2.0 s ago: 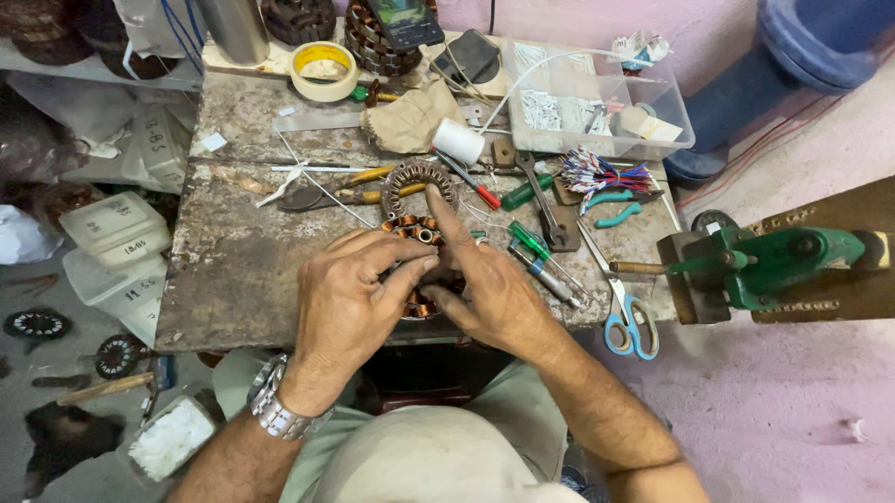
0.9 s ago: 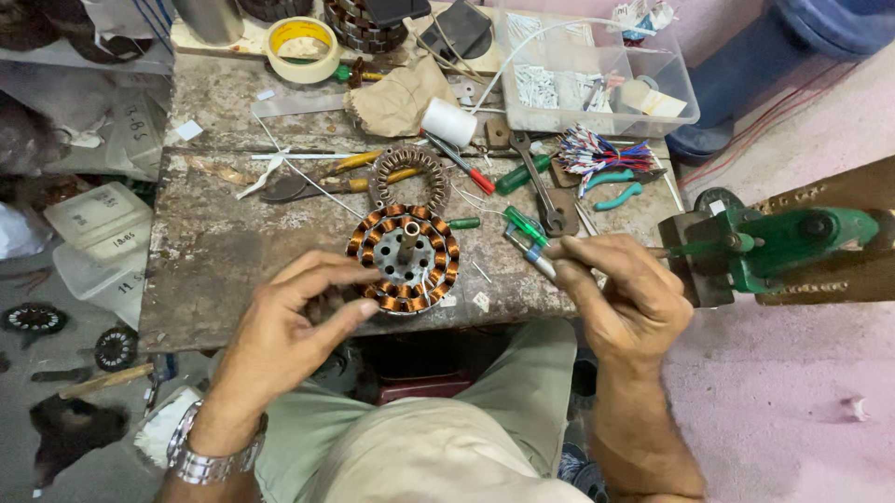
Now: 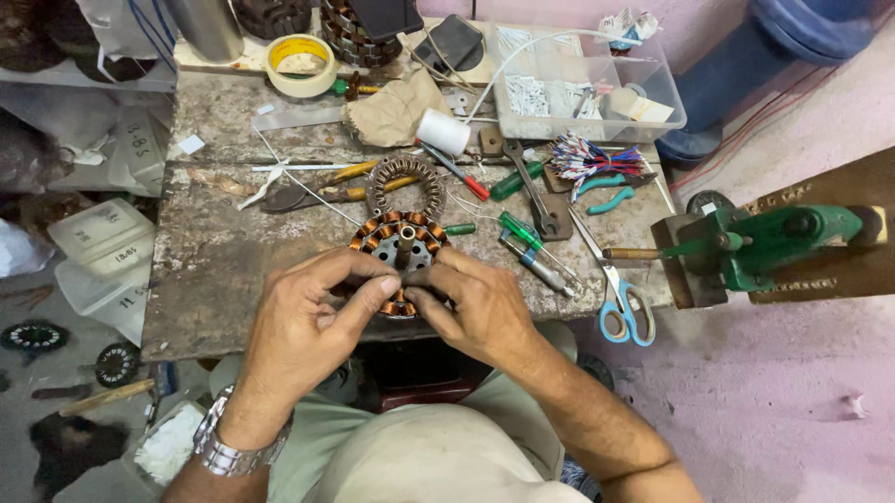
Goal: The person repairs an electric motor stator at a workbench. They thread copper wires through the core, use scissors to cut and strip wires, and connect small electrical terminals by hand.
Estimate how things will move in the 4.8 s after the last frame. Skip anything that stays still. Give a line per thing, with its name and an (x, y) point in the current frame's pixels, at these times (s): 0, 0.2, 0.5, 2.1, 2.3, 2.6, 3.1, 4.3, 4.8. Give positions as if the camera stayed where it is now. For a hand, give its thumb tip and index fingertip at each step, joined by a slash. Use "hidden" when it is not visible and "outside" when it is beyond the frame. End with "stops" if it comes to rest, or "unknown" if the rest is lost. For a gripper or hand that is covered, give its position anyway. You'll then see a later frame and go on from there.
blue-handled scissors: (615, 284) (615, 284) (615, 284) (615, 284) (615, 284) (615, 284) (615, 284) (623, 263) (599, 307)
short white insulation sleeve: hidden hidden hidden hidden hidden hidden hidden (497, 304) (519, 282)
left hand: (390, 281)/(386, 272) (389, 282)/(385, 272) (395, 278)/(387, 271) (323, 253)/(319, 243) (324, 253)/(319, 244) (323, 253)/(319, 243) (328, 252)/(323, 242) (502, 312)/(499, 297) (522, 291)/(516, 277)
right hand: (414, 297)/(419, 284) (415, 294)/(424, 283) (416, 290)/(430, 280) (522, 43)/(525, 20) unknown

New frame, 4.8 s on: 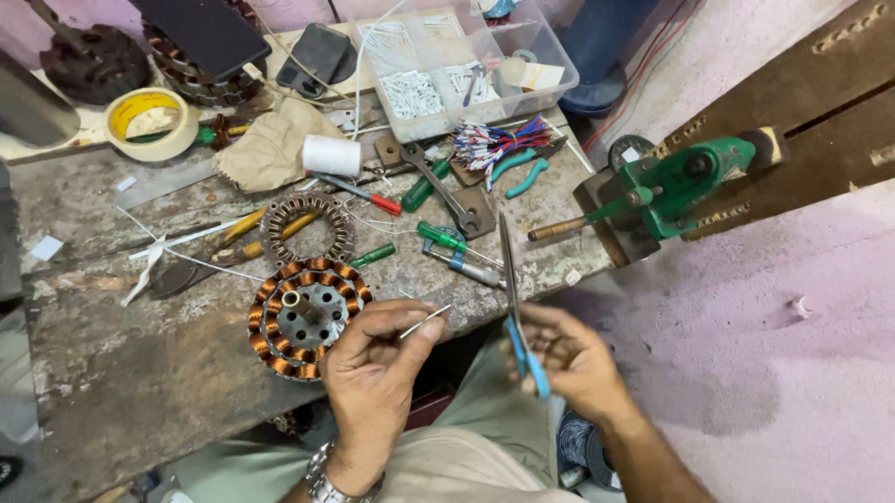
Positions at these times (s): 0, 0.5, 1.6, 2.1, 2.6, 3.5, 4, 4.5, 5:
blue-handled scissors: (515, 321) (465, 354) (450, 293) stops
short white insulation sleeve: (425, 321) (428, 323) (385, 399) (389, 330) (361, 308) (352, 304) (345, 321) (332, 325) hidden
left hand: (431, 329)/(420, 319) (438, 329)/(425, 318) (344, 439)/(334, 427) (300, 383)/(287, 368) (306, 368)/(306, 357) (308, 364)/(307, 352) (311, 371)/(311, 361) (284, 395)/(282, 357) (276, 374)/(274, 360)
right hand: (527, 381)/(520, 312) (480, 406)/(469, 342) (361, 432)/(345, 410) (372, 357)/(363, 321) (334, 344)/(324, 315) (319, 345)/(305, 317) (318, 351)/(303, 305) (309, 368)/(285, 287) (317, 372)/(272, 288)

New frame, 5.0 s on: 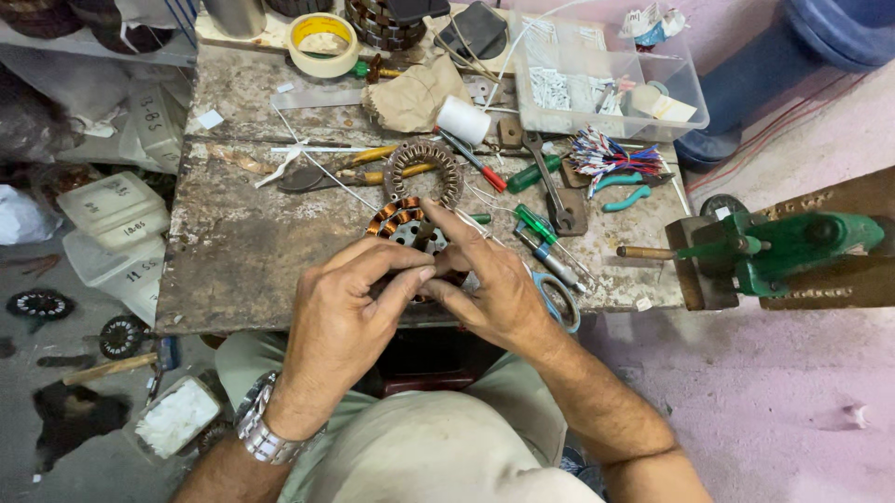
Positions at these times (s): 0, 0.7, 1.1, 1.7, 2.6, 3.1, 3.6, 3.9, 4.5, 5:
bundle of red, blue and white wires: (613, 155) (613, 155) (613, 155) (613, 155) (613, 155) (613, 155) (598, 154) (599, 191) (615, 161) (581, 184)
left hand: (423, 269)/(422, 257) (421, 269)/(420, 259) (421, 262)/(418, 253) (407, 226)/(408, 223) (385, 231)/(379, 221) (315, 277)/(316, 264) (565, 314)/(565, 295) (613, 251)/(608, 194) (616, 194)/(616, 153) (601, 251)/(612, 225)
right hand: (428, 290)/(435, 198) (426, 296)/(437, 196) (423, 296)/(452, 189) (430, 310)/(432, 275) (467, 305)/(473, 270) (657, 141)/(663, 123) (637, 131)/(640, 125) (655, 141)/(648, 139) (689, 148)/(682, 141) (723, 300)/(735, 298)

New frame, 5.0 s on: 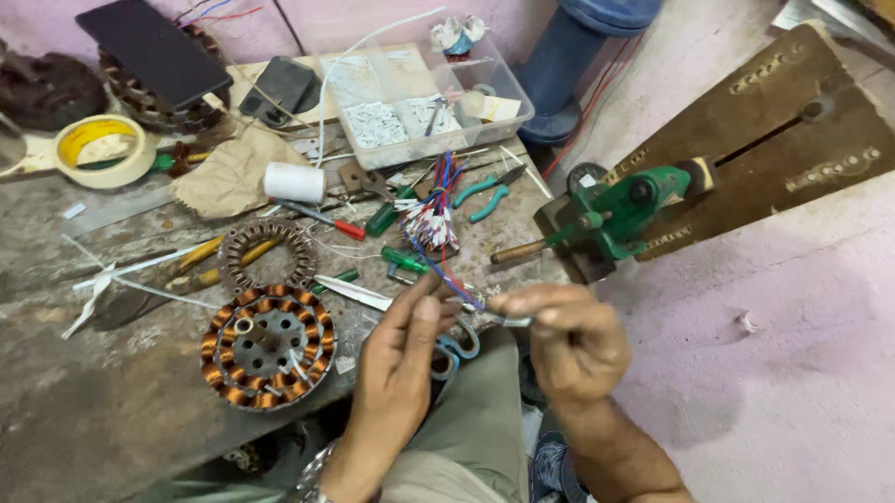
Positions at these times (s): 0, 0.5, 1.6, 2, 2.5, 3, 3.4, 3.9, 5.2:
copper-wound stator: (267, 348) (267, 348) (267, 348) (267, 348) (267, 348) (267, 348) (257, 358) (239, 372) (250, 364)
red and blue lead wire with white sleeve: (468, 299) (322, 463) (290, 495) (289, 486) (258, 482) outside (174, 488) (213, 444) (239, 419)
left hand: (426, 305)/(436, 270) (328, 413)/(350, 380) (275, 438)/(321, 434) (288, 441)/(310, 443) (284, 448)/(284, 444) (240, 454)/(247, 442) (198, 430)/(206, 428) (243, 419)/(244, 410) (259, 406)/(255, 386)
right hand: (538, 322)/(544, 319) (402, 451)/(392, 422) (318, 431)/(320, 414) (311, 428)/(303, 401) (313, 438)/(309, 430) (336, 341)/(327, 294) (323, 379)/(314, 329) (277, 390)/(260, 379) (274, 368)/(280, 359)

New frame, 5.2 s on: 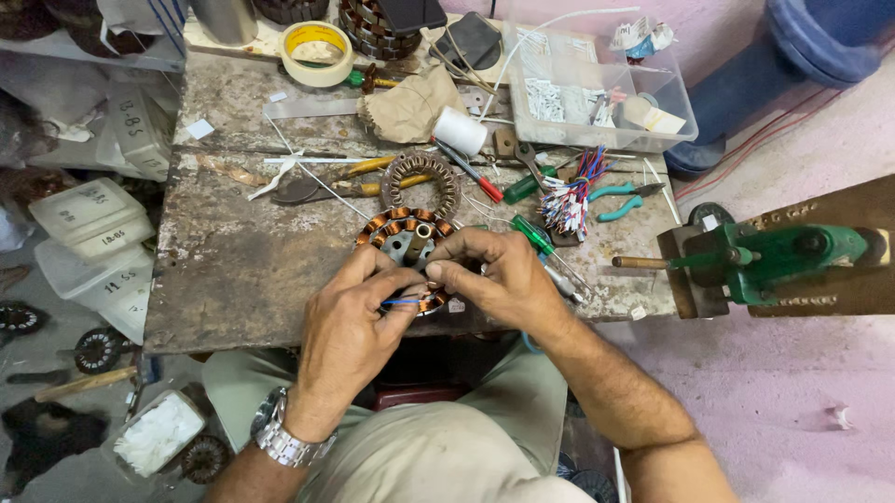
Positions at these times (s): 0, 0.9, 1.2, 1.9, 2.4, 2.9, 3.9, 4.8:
right hand: (434, 269)/(435, 265) (428, 296)/(432, 281) (434, 297)/(438, 281) (429, 298)/(433, 280) (437, 277)/(442, 266) (439, 268)/(442, 242) (464, 288)/(439, 276) (444, 291)/(422, 269)

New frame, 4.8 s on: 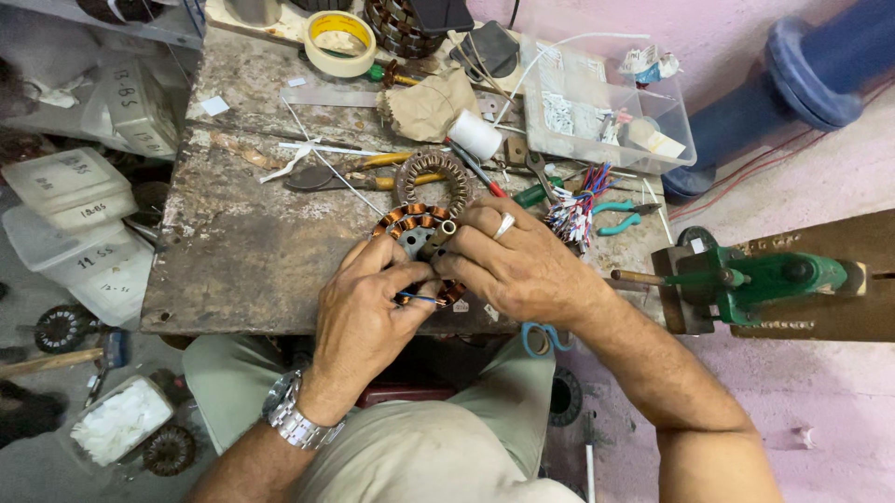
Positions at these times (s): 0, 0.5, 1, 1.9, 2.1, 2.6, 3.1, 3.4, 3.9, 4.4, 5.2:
blue-handled scissors: (536, 324) (536, 324) (536, 324) (536, 324) (536, 324) (536, 324) (536, 324) (536, 324) (536, 324) (536, 324) (535, 284)
right hand: (467, 284)/(448, 261) (447, 271)/(452, 259) (448, 296)/(459, 283) (454, 278)/(460, 268) (449, 267)/(456, 256) (454, 286)/(460, 275) (456, 296)/(463, 286) (453, 275)/(460, 263) (455, 287)/(462, 273) (453, 283)/(463, 269) (538, 336)/(540, 299)

